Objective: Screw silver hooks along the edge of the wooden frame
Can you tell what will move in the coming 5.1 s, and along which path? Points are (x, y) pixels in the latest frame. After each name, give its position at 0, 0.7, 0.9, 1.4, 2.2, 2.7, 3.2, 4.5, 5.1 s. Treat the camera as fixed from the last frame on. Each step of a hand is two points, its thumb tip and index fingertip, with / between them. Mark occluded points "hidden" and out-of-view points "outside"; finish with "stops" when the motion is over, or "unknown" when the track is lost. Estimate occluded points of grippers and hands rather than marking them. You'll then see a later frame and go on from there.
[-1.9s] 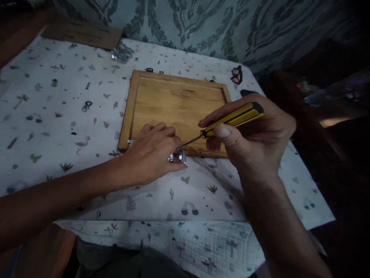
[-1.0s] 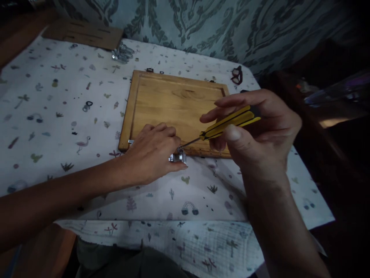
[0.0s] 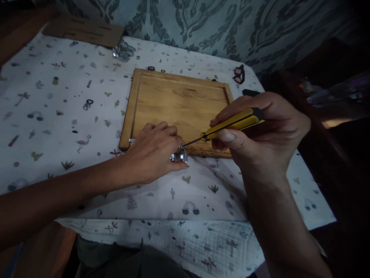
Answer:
yellow and black screwdriver: (224, 128) (233, 125) (230, 126) (229, 129) (225, 132) (224, 131) (224, 127) (225, 125) (227, 126)
right hand: (209, 132)/(227, 124) (228, 118)/(239, 114) (221, 121)/(233, 117) (217, 124)/(231, 121) (219, 135)/(221, 121) (223, 136)/(221, 121) (223, 126)/(226, 121) (223, 122)/(223, 112) (218, 125)/(228, 122)

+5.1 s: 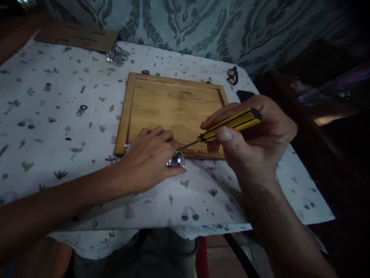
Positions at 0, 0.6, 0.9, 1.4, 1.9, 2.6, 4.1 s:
yellow and black screwdriver: (221, 130) (222, 128) (239, 125) (225, 129) (225, 132) (220, 135) (228, 129)
right hand: (212, 130)/(222, 126) (216, 131)/(222, 125) (245, 115)/(237, 118) (229, 124)/(223, 121) (221, 133)/(219, 125) (208, 143)/(221, 134) (231, 119)/(224, 114)

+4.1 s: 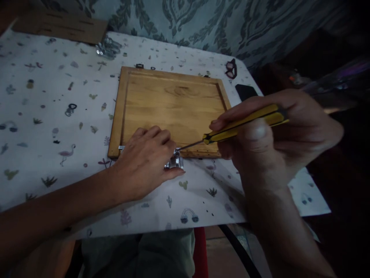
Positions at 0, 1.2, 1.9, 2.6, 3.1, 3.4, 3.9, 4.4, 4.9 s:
yellow and black screwdriver: (232, 131) (223, 132) (236, 128) (224, 129) (227, 129) (226, 131) (224, 133) (225, 138) (227, 143)
right hand: (236, 120)/(228, 114) (209, 151)/(226, 132) (228, 120)/(240, 111) (213, 131)/(227, 121) (216, 131)/(233, 120) (218, 129)/(233, 119) (211, 134)/(225, 126) (226, 147)/(230, 106) (210, 155)/(222, 137)

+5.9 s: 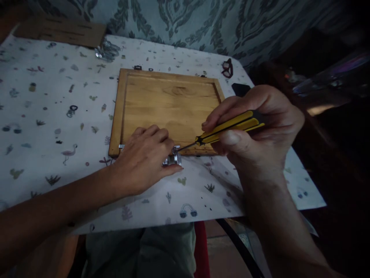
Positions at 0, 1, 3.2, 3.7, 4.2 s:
yellow and black screwdriver: (220, 132) (234, 125) hidden hidden hidden
right hand: (213, 138)/(225, 127) (256, 106)/(264, 97) unknown

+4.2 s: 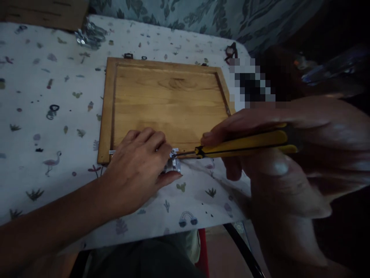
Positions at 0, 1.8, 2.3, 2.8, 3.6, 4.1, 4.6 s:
yellow and black screwdriver: hidden hidden (233, 144) (229, 143) (261, 130) (247, 137) (229, 145)

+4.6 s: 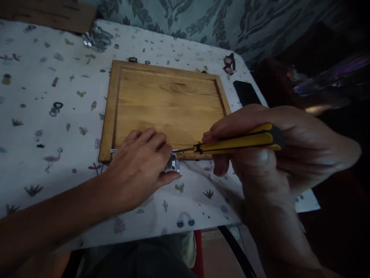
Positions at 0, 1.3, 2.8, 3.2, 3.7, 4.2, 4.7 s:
yellow and black screwdriver: (228, 144) (240, 137) (291, 131) (325, 160) (302, 169) (256, 154) (253, 148)
right hand: (230, 142)/(220, 129) (257, 128)/(234, 124) unknown

